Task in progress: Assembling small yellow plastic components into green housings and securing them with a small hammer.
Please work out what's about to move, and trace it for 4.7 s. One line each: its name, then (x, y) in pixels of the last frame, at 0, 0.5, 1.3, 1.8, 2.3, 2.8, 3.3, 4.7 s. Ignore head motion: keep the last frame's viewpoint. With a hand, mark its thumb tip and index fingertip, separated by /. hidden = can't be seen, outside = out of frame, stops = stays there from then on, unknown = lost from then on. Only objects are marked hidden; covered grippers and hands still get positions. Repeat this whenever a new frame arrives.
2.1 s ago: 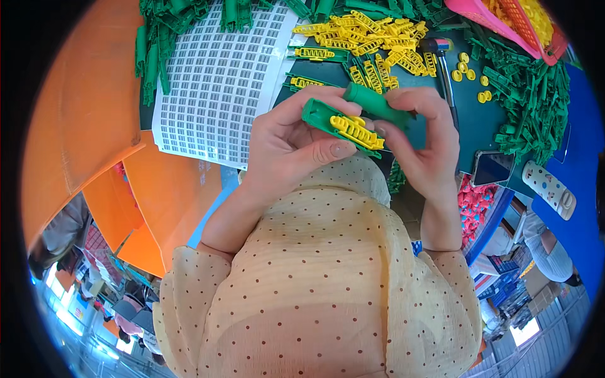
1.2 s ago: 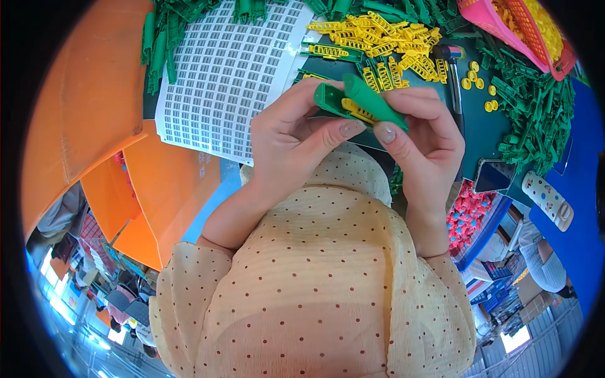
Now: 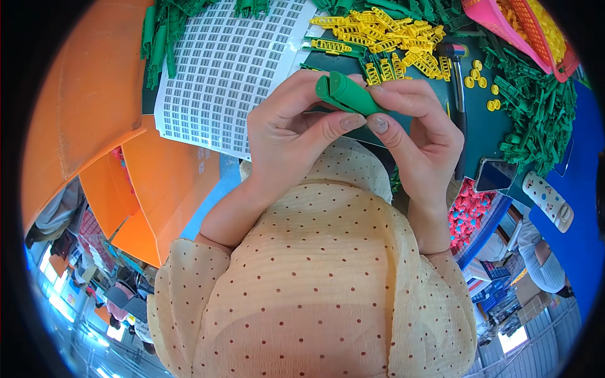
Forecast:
green housing half with yellow spring insert: (344, 104) (346, 102) (350, 128) (351, 135) (349, 132) (370, 148) (364, 135) (350, 126)
green housing cover half: (357, 94) (359, 93) (348, 113) (351, 121) (349, 117) (376, 136) (370, 122) (350, 135)
left hand: (353, 118)/(356, 88) (354, 116)/(357, 82) (366, 148)/(362, 78) (352, 152)/(354, 105) (340, 150)/(331, 89) (369, 163)/(368, 126) (357, 150)/(360, 109) (357, 153)/(345, 117)
right hand: (366, 122)/(371, 96) (368, 119)/(378, 91) (361, 134)/(390, 102) (367, 156)/(394, 107) (380, 159)/(402, 107) (376, 160)/(391, 132) (380, 150)/(399, 115) (374, 160)/(389, 115)

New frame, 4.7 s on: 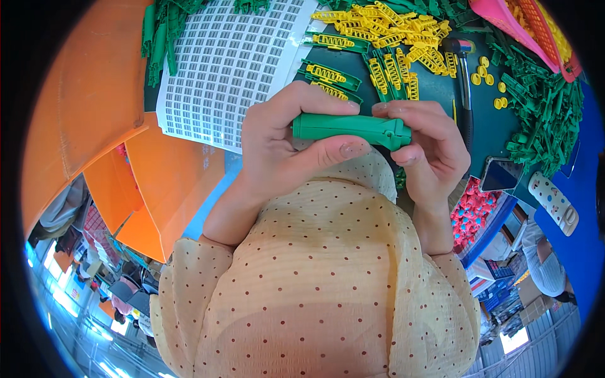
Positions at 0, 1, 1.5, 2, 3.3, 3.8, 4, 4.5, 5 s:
green housing half with yellow spring insert: (352, 124) (360, 130) (358, 114) (357, 104) (378, 116) (378, 117) (376, 113) (384, 122) (383, 121)
green housing cover half: (352, 133) (360, 138) (357, 120) (355, 109) (378, 121) (378, 121) (376, 118) (384, 127) (382, 125)
round yellow end cap: (502, 87) (502, 87) (502, 87) (502, 87) (454, 99) (398, 113) (397, 112) (405, 114) (407, 120)
left hand: (358, 151)/(347, 114) (372, 168)/(372, 114) (374, 142)/(368, 106) (362, 121)/(363, 92) (380, 132)/(382, 106) (371, 127)/(380, 103) (371, 125)/(379, 100) (375, 129)/(385, 107) (369, 128)/(380, 107)
right hand: (376, 159)/(392, 113) (369, 143)/(378, 102) (411, 122)/(416, 107) (507, 99)/(510, 95) (446, 103)/(441, 88) (392, 118)/(389, 94) (386, 126)/(389, 92) (393, 122)/(394, 90) (387, 133)/(391, 107)

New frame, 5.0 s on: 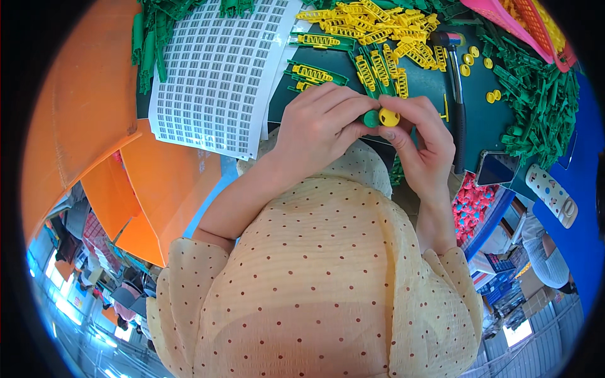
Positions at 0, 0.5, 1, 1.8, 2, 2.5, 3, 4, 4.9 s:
green housing half with yellow spring insert: (372, 118) hidden hidden (359, 116) (357, 116) (357, 114) (358, 114) (359, 112) (372, 114)
round yellow end cap: (389, 116) (372, 119) (372, 120) (371, 120) (368, 122) (369, 119) (365, 112) (371, 115) (340, 106)
small hammer with black handle: (458, 89) (458, 89) (458, 89) (457, 88) (456, 87) (443, 151) (423, 159) (459, 191) (465, 94)
left hand: (358, 126)/(368, 105) (360, 123)/(364, 106) (363, 125)/(365, 106) (360, 124)/(367, 105) (361, 125)/(367, 106) (353, 123)/(366, 102) (357, 123)/(367, 103) (357, 118)/(371, 100) (372, 128)/(371, 95)
right hand: (376, 131)/(379, 104) (363, 136)/(368, 102) (374, 138)/(384, 105) (451, 100)/(463, 85) (451, 92)/(461, 82) (435, 162)/(435, 137) (418, 165)/(421, 141) (434, 175)/(447, 150) (438, 109)/(446, 83)

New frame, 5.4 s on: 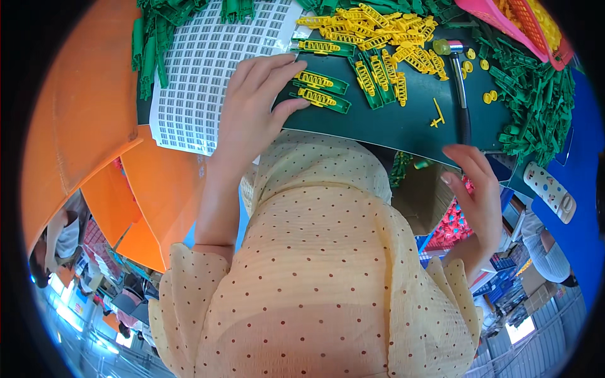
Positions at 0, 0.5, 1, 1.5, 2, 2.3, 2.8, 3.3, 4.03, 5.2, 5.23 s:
green housing half with yellow spring insert: (320, 98) (322, 98) (331, 103) (335, 105) (346, 110) (344, 109) (329, 95) (333, 102) (329, 99) (325, 104) (325, 108)
green housing cover half: hidden hidden hidden hidden (489, 79) (373, 87) (389, 68) (345, 92) (340, 91) (337, 93) (336, 94)
left hand: (298, 97)/(300, 70) (301, 105)/(301, 84) (341, 129)/(344, 94) (344, 123)/(345, 88) (358, 135)/(363, 95) (358, 141)/(362, 87) (339, 118)/(342, 77) (347, 120)/(342, 78) (341, 117)/(336, 82) (353, 118)/(345, 73) (354, 121)/(347, 76)
right hand: (446, 174)/(447, 152) (344, 116)/(346, 101) (390, 119)/(414, 77) (494, 79)/(493, 60) (505, 105)/(508, 85) (400, 115)/(404, 89) (395, 110)/(408, 83) (363, 126)/(370, 94) stops

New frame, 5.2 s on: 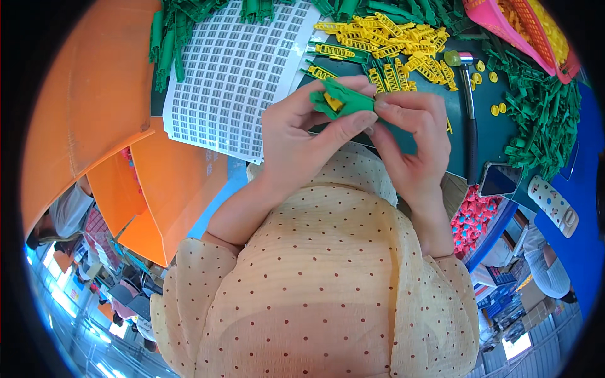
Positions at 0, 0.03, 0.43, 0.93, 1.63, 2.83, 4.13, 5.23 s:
green housing half with yellow spring insert: (338, 107) (338, 110) (364, 141) (371, 142) (357, 137) (367, 126) hidden (363, 120)
green housing cover half: (350, 96) (349, 98) (379, 134) (378, 134) (356, 123) (371, 121) hidden hidden
round yellow end cap: (476, 78) (476, 78) (476, 78) (476, 78) (476, 78) hidden (378, 118) (374, 121)
left hand: (365, 121)/(359, 77) (365, 124)/(361, 81) (357, 144)/(369, 116) (362, 152)/(375, 124) (368, 159)/(362, 113) (364, 130)/(376, 110) (366, 123)/(378, 106) (370, 128)/(373, 108)
right hand: (371, 126)/(380, 101) (373, 130)/(382, 102) (366, 153)/(366, 122) (372, 163)/(380, 126) (374, 154)/(382, 119) (477, 83)/(477, 71) (372, 129)/(385, 107) (464, 103)/(474, 92)

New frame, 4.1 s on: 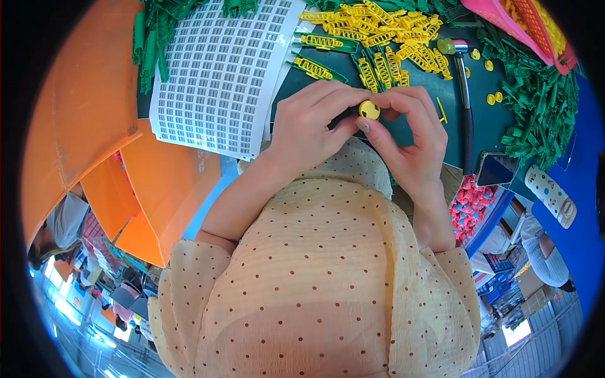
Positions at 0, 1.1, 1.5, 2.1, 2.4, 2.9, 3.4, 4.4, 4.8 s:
small hammer with black handle: (465, 94) (464, 93) (476, 149) (461, 146) (474, 96) (460, 99) stops
green housing half with yellow spring insert: hidden (354, 112) hidden hidden hidden (378, 124) (412, 172) hidden hidden
round yellow end cap: (369, 110) (365, 113) (370, 113) (369, 112) (363, 109) (342, 114) (425, 171) hidden hidden
green housing half with yellow spring insert: (317, 70) (317, 70) (317, 70) (317, 70) (317, 70) (317, 70) (317, 70) (362, 109) (358, 106)
left hand: (357, 116)/(368, 98) (361, 120)/(364, 100) (364, 123)/(367, 101) (358, 119)/(369, 98) (362, 121)/(365, 101) (367, 134)/(369, 102) (302, 85)/(306, 58) (358, 124)/(351, 88) (351, 116)/(346, 85)
right hand: (363, 121)/(376, 99) (459, 92)/(469, 82) (449, 141)/(450, 121) (450, 142)/(446, 131) (469, 94)/(474, 79) (383, 141)/(394, 102) (448, 183)/(451, 155) (407, 126)/(422, 84) (506, 94)/(505, 76)

